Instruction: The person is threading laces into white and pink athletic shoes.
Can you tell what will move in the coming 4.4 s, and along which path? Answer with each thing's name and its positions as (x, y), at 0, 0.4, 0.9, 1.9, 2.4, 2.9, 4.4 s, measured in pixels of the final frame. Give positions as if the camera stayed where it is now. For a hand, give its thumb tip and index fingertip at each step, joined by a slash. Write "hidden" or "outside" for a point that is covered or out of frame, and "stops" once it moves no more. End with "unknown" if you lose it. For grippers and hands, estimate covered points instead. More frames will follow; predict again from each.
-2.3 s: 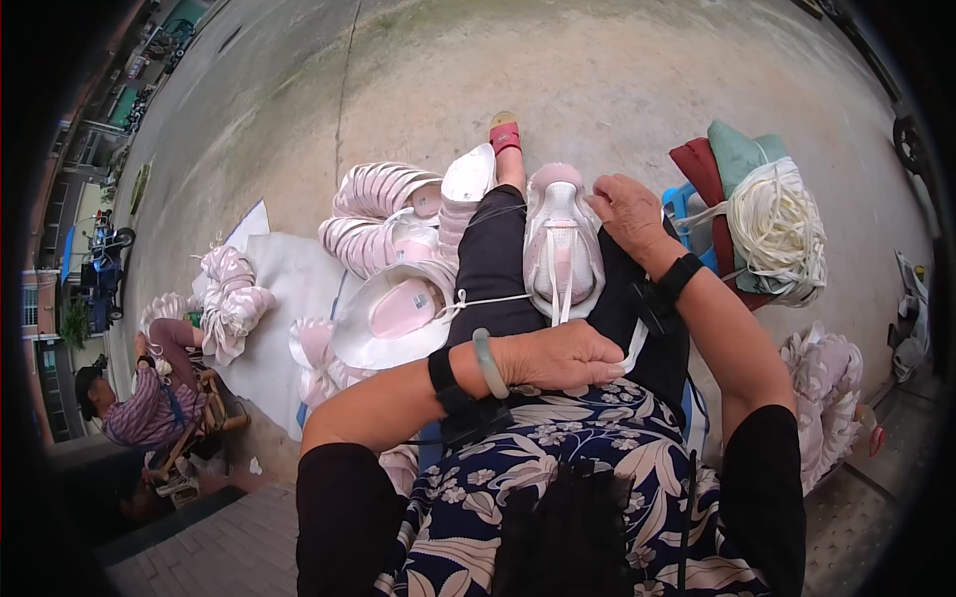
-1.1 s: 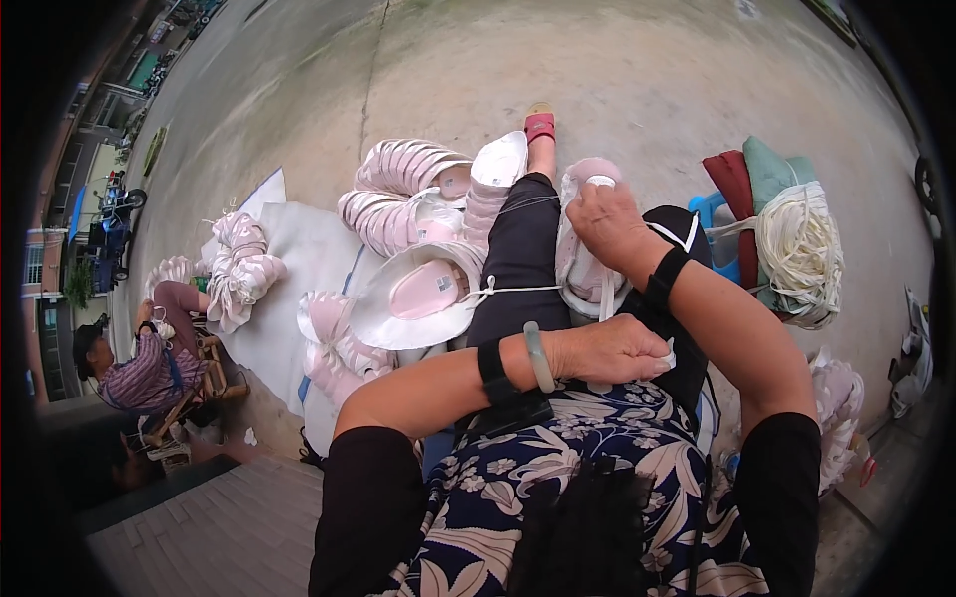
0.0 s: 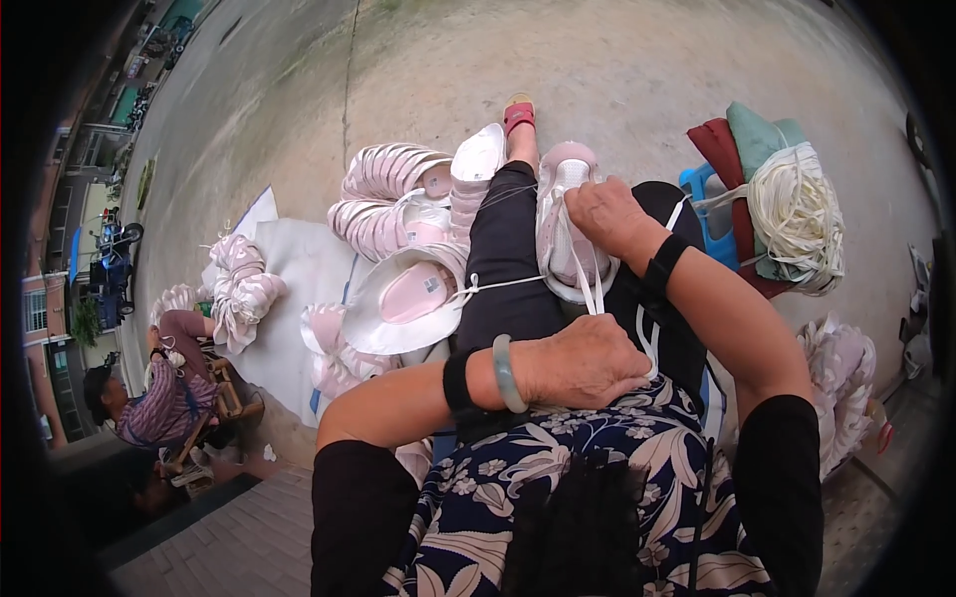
white shoelace: (592, 284) (590, 285) (596, 276) (612, 299) (622, 285) (627, 281) (578, 218)
left hand: (639, 383)/(616, 377) (635, 379)/(610, 374) (649, 366)/(618, 364) (667, 432)/(660, 422) (678, 428)/(686, 419) (673, 431)/(675, 418) (516, 246)/(516, 237)
right hand: (586, 210)/(585, 208) (596, 197)/(595, 189) (581, 181)/(597, 185) (611, 213)/(610, 215) (581, 245)/(571, 227) (590, 260)/(583, 245) (664, 237)/(663, 235)

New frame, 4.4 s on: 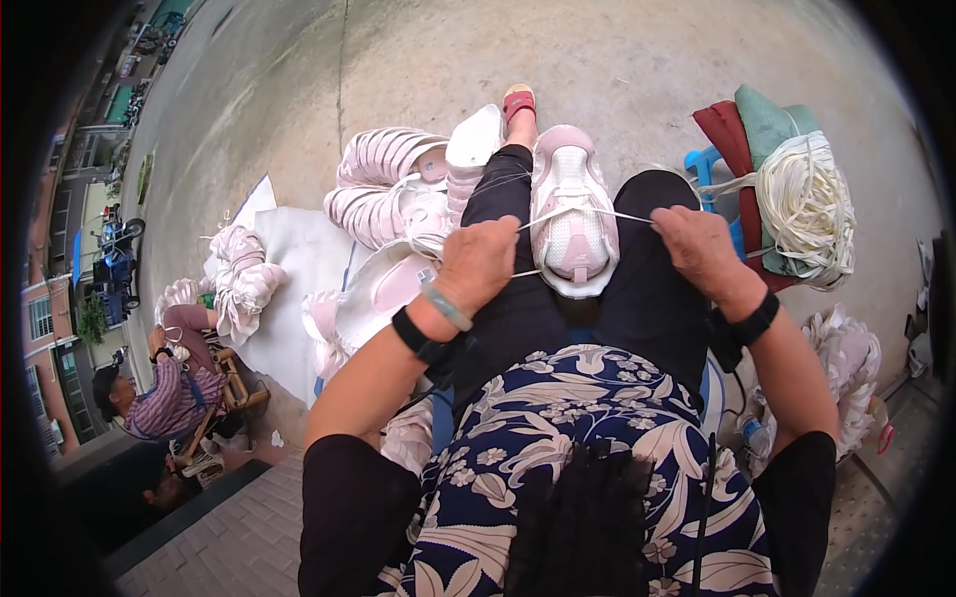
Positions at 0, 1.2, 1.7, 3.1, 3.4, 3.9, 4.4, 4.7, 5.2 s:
white shoelace: (575, 209) (572, 209) (577, 207) (572, 191) (573, 192) (540, 191) (537, 182) stops
left hand: (510, 238)/(510, 230) (377, 259)/(374, 272) (583, 239)/(583, 234) (579, 224)/(585, 209) (577, 218)/(579, 207) (523, 196)/(531, 198) (536, 195)/(538, 190) (543, 197)/(539, 179) (550, 232)/(542, 197)
right hand: (667, 229)/(665, 228) (733, 227)/(732, 235) (618, 218)/(616, 216) (609, 200)/(613, 200) (602, 195)/(606, 192) (588, 217)/(593, 213) (585, 222)/(570, 205) (583, 223)/(570, 204) (561, 220)/(566, 218)

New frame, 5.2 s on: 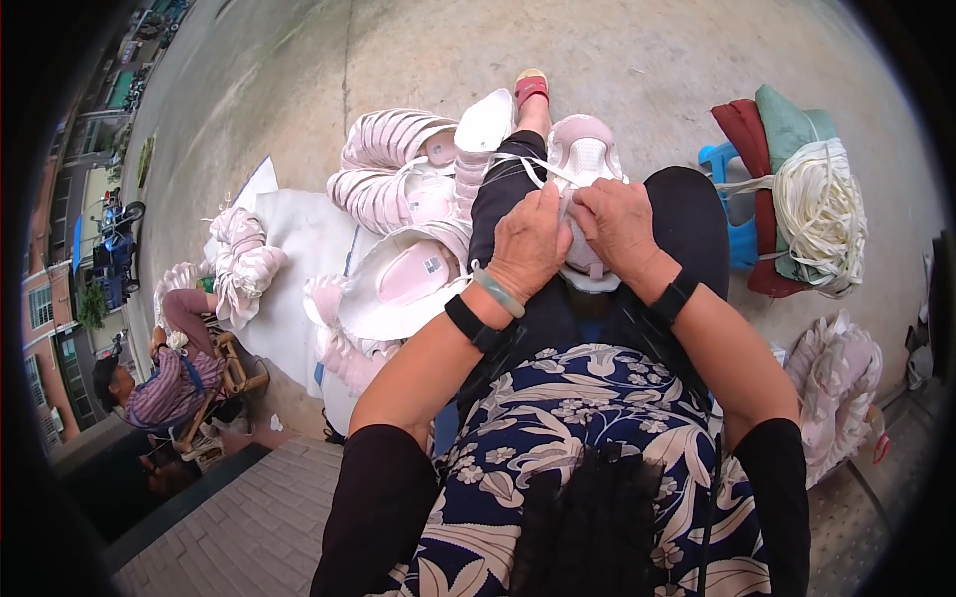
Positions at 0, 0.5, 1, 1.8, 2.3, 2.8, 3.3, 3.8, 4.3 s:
white shoelace: (545, 170) (546, 172) (544, 170) (613, 217) (601, 206) (599, 210) (615, 217) (610, 216) (602, 199)
left hand: (564, 224)/(557, 188) (550, 213)/(558, 188) (553, 209)/(561, 188) (555, 203)/(536, 177) (564, 185)/(565, 164) (556, 170)/(566, 159) (565, 200)/(561, 185) (565, 197)/(565, 194) (585, 186)/(572, 186)
right hand: (576, 212)/(581, 210) (566, 208)/(574, 207) (569, 203)/(570, 203) (758, 326)/(768, 312) (640, 244)/(637, 214) (648, 243)/(650, 242) (724, 273)/(727, 274) (674, 284)/(677, 279) (625, 244)/(627, 238)

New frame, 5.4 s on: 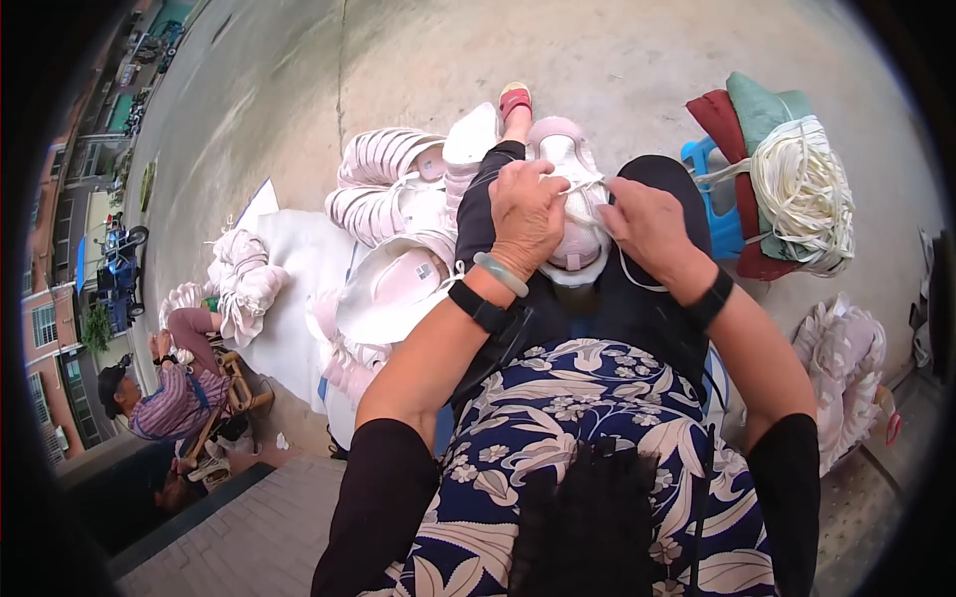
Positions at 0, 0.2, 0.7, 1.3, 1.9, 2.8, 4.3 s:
white shoelace: (586, 188) (581, 178) (584, 183) (556, 204) (553, 203) (563, 207) (565, 203)
left hand: (555, 194)/(557, 183) (577, 200)/(579, 191) (582, 200)/(581, 189) (385, 271)/(383, 268) (479, 239)/(478, 217) (534, 217)/(528, 218) (539, 222)/(535, 224)
right hand: (605, 208)/(616, 202) (588, 205)/(602, 191) (596, 200)/(597, 195) (598, 210)/(607, 187) (603, 203)/(593, 181) (580, 193)/(587, 206) (590, 185)/(600, 189)

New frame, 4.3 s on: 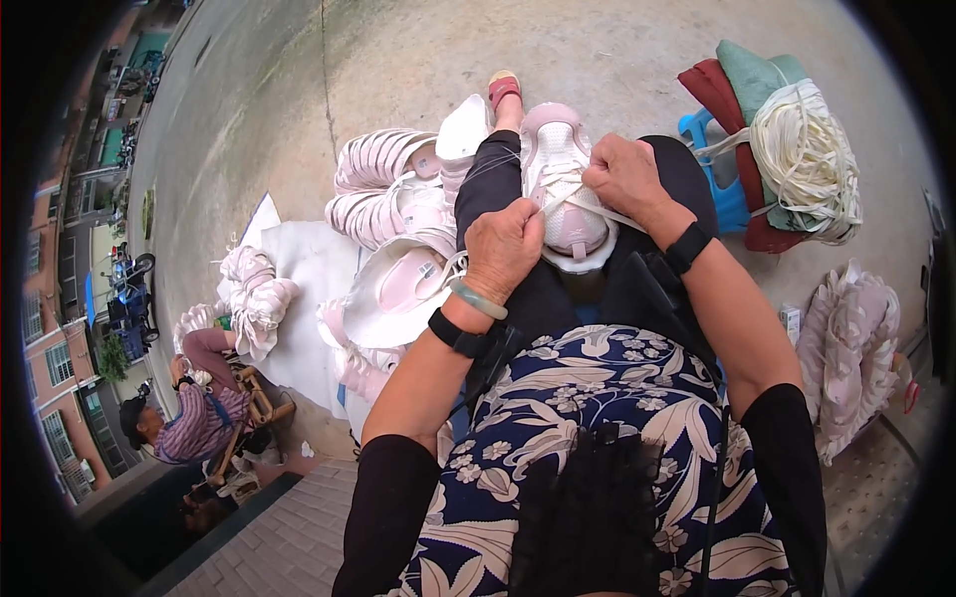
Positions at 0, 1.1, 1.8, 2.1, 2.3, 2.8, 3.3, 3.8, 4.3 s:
left hand: (537, 213)/(533, 216) (462, 244)/(459, 231) (333, 286)/(333, 286) (266, 322)/(267, 323) (255, 311)/(255, 319) (519, 219)/(525, 236) (523, 174)/(527, 190) (516, 200)/(521, 206) (525, 203)/(527, 211)
right hand: (586, 171)/(597, 174) (612, 222)/(613, 220) (702, 190)/(701, 186) (837, 195)/(835, 185) (872, 193)/(870, 194) (622, 212)/(625, 226) (601, 165)/(601, 169) (602, 168)/(608, 177) (604, 179)/(614, 179)

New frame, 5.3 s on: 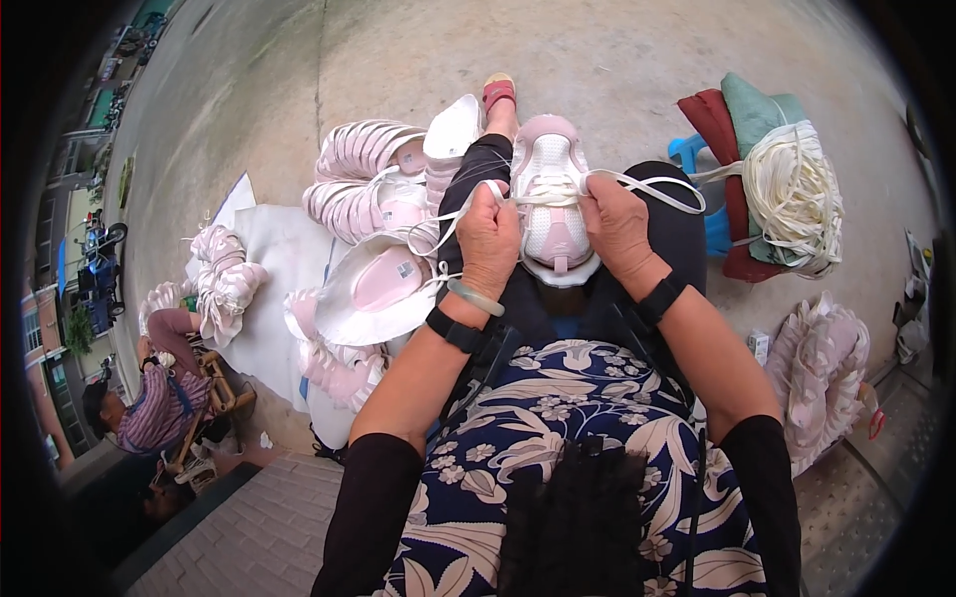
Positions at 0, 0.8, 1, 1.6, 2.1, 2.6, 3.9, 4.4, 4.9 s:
white shoelace: (553, 194) (552, 194) (555, 195) (552, 182) (557, 180) (578, 206) (594, 192) (611, 188) (612, 199)
left hand: (508, 202)/(505, 192) (517, 197)/(505, 188) (528, 219)/(505, 194) (518, 227)/(519, 202) (516, 222)/(524, 200) (517, 225)/(518, 203) (547, 213)/(551, 195) (583, 222)/(579, 212) (585, 231)/(584, 219)
right hand: (580, 196)/(590, 192) (588, 208)/(598, 197) (591, 206)/(596, 202) (530, 218)/(537, 217) (537, 217)/(536, 208) (763, 324)/(766, 328) (621, 263)/(632, 256) (593, 232)/(600, 210) (599, 242)/(595, 221)

